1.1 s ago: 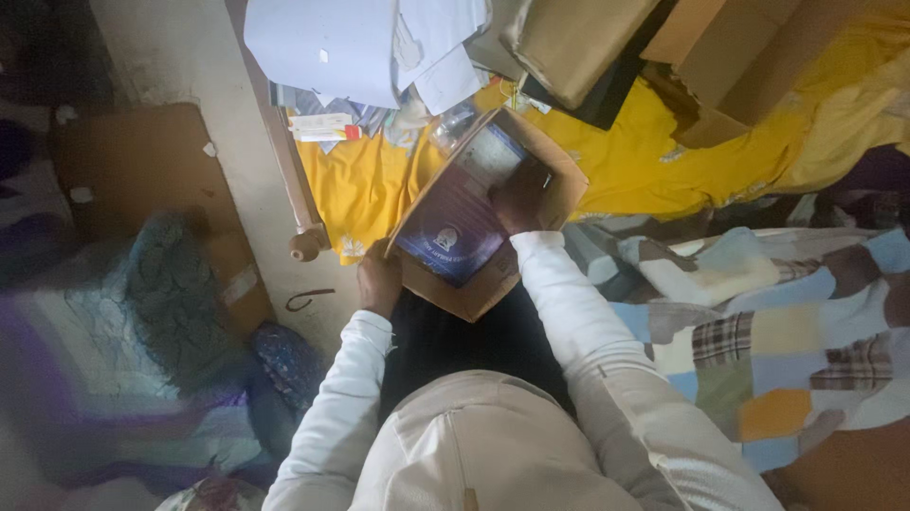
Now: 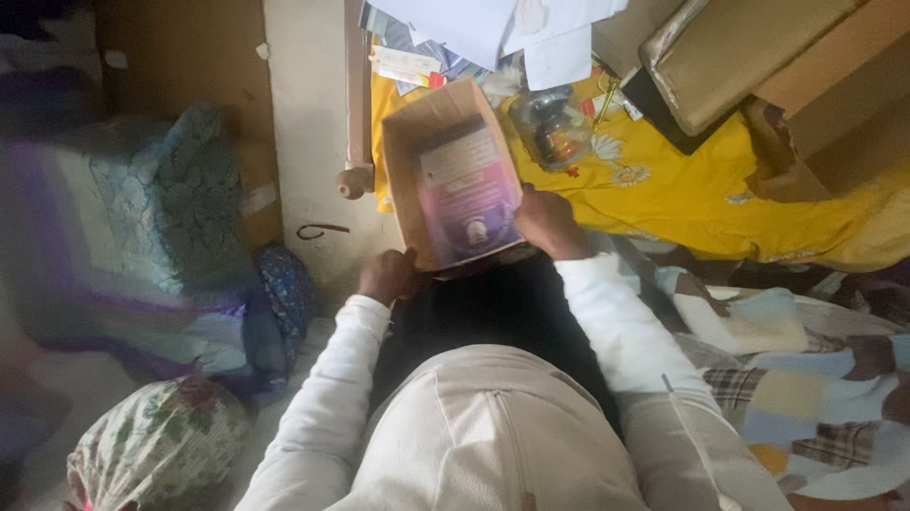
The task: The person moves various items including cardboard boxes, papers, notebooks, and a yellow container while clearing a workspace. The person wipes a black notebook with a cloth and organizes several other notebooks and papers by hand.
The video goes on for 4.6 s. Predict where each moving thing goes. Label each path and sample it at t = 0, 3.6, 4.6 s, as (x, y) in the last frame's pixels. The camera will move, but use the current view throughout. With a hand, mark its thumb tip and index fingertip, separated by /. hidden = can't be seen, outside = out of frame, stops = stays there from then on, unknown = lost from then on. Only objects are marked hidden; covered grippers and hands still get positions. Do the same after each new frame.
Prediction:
small cardboard box with purple print: (455, 177) (515, 91) outside
left hand: (422, 264)/(409, 264) (424, 106)/(408, 39) (434, 27)/outside

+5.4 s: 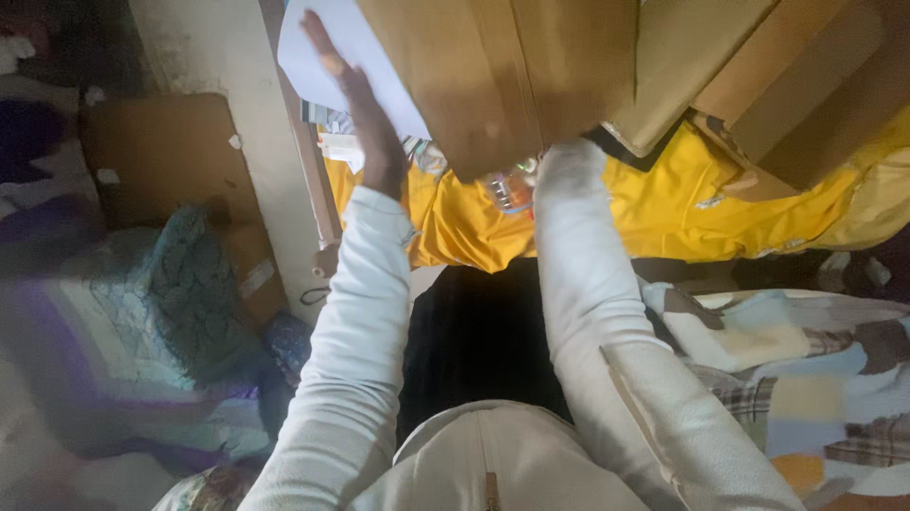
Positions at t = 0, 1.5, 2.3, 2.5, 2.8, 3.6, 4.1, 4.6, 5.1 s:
small cardboard box with purple print: (505, 71) (335, 122) (348, 111) (387, 86) (394, 97) stops
left hand: (354, 62)/(349, 24) (297, 103)/(315, 76) (279, 133)/(305, 95) (204, 166)/(246, 109) (309, 153)/(269, 101) (303, 148)/(275, 98) (314, 139)/(279, 96) (325, 138)/(285, 93) (323, 127)/(281, 83)
right hand: (516, 55)/(525, 40) (440, 206)/(438, 195) (455, 207)/(439, 203) (474, 181)/(458, 175) (448, 148)/(441, 127) (402, 93)/(392, 67) (425, 84)/(415, 58) (411, 80)/(412, 71) (443, 63)/(443, 55)

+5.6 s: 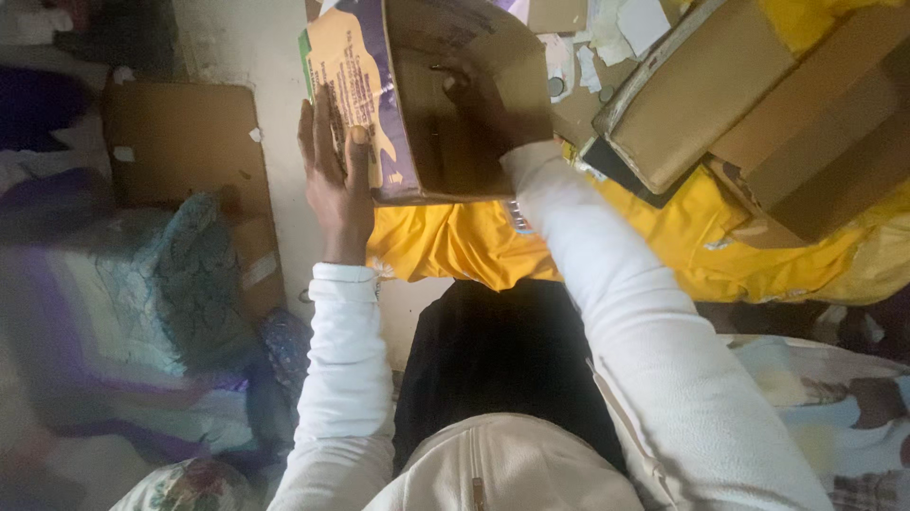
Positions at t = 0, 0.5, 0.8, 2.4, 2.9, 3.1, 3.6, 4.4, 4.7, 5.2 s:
small cardboard box with purple print: (427, 99) (433, 91) (434, 114) (487, 88) (536, 53) (541, 25) (523, 30) outside outside (507, 13)
left hand: (358, 128)/(323, 87) (370, 129)/(333, 82) (373, 140)/(337, 93) (435, 96)/(417, 84) (427, 14)/outside (442, 3)/outside (449, 51)/outside (417, 41)/(419, 28) (405, 24)/(430, 8) (408, 45)/(423, 26)
right hand: (448, 81)/(441, 65) (455, 83)/(450, 64) (434, 75)/(430, 58) (665, 30)/(658, 28) (636, 36)/(636, 6) (618, 27)/outside (602, 48)/(599, 30) (585, 40)/(576, 21) (584, 43)/(578, 30) (584, 70)/(589, 44)

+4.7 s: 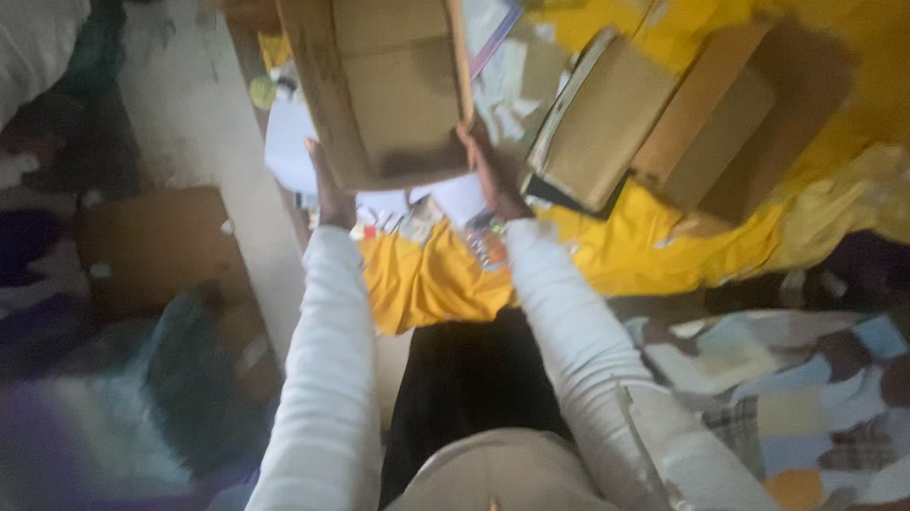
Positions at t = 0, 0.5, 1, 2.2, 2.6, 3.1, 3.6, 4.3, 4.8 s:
small cardboard box with purple print: (384, 85) (401, 120) (480, 144) (351, 135) (371, 134) (462, 115) (404, 122) (394, 60) (431, 71)
left hand: (310, 149)/(334, 130) (319, 163)/(333, 144) (185, 167)/(201, 115) (304, 198)/(246, 151) (352, 204)/(303, 159) (309, 215)/(310, 188) (296, 286)/(297, 260) (322, 306)/(334, 289) (397, 246)/(398, 226)
right hand: (466, 132)/(463, 121) (469, 154)/(472, 131) (467, 159)/(464, 133) (458, 172)/(462, 153) (392, 188)/(408, 159) (527, 153)/(521, 130) (447, 161)/(460, 154) (421, 136)/(423, 130) (429, 166)/(421, 145)

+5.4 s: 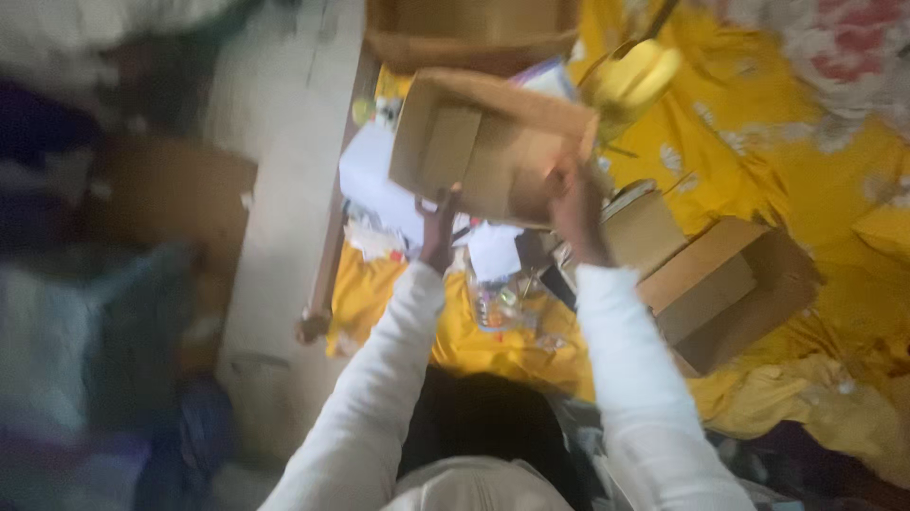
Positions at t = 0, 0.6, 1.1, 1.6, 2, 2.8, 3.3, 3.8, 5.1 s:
small cardboard box with purple print: (493, 149) (541, 170) stops
large cardboard box with red lettering: (472, 31) (498, 36) outside (564, 52) (546, 129) (109, 354) (16, 358) outside (191, 402)
left hand: (455, 200)/(421, 198) (491, 212)/(459, 205) (429, 189)/(404, 181) (410, 138)/(379, 116) (332, 223)/(352, 204) outside (37, 509)/outside outside (431, 335)/(436, 328)
right hand: (551, 171)/(555, 160) outside outside (564, 132)/(565, 132) (514, 142)/(516, 148) (167, 409)/(170, 388) (61, 330)/(50, 277) (112, 281)/(96, 259) (584, 293)/(600, 274)

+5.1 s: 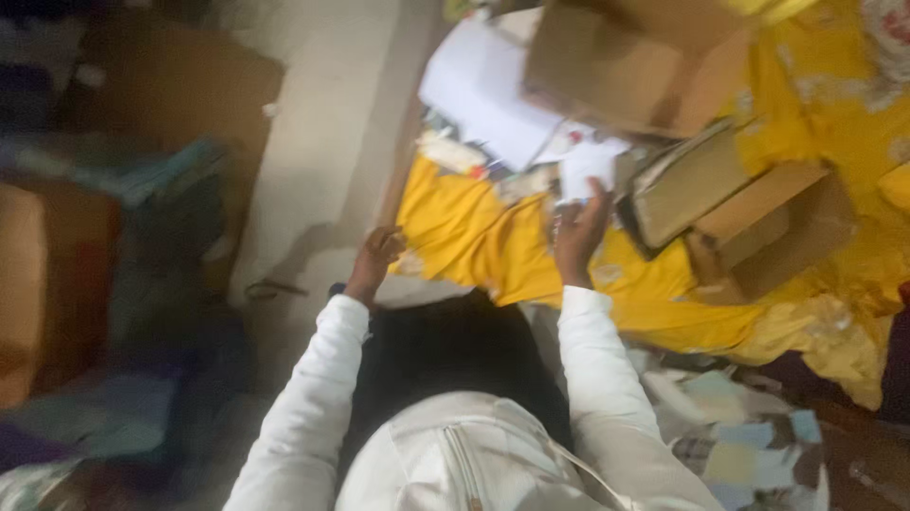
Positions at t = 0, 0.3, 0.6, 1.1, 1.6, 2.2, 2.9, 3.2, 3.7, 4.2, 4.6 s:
small cardboard box with purple print: (633, 60) (581, 26) outside hidden hidden hidden hidden hidden hidden hidden hidden
purple and pink notebook: outside outside outside outside outside outside (663, 5) outside outside outside (608, 104)
left hand: (397, 240)/(403, 234) (483, 220)/(492, 211) (528, 209)/(530, 199) (555, 121)/(556, 117) outside (606, 12)/(607, 4) (589, 91)/(585, 65) (608, 77)/(590, 61) outside outside (527, 146)/(530, 143)
right hand: (567, 197)/(587, 177) (621, 115)/(629, 89) outside outside (724, 40)/(719, 37) outside (655, 62)/(685, 57) (735, 30)/(746, 17) (824, 34)/(829, 27) (807, 20)/outside (625, 129)/(645, 91)

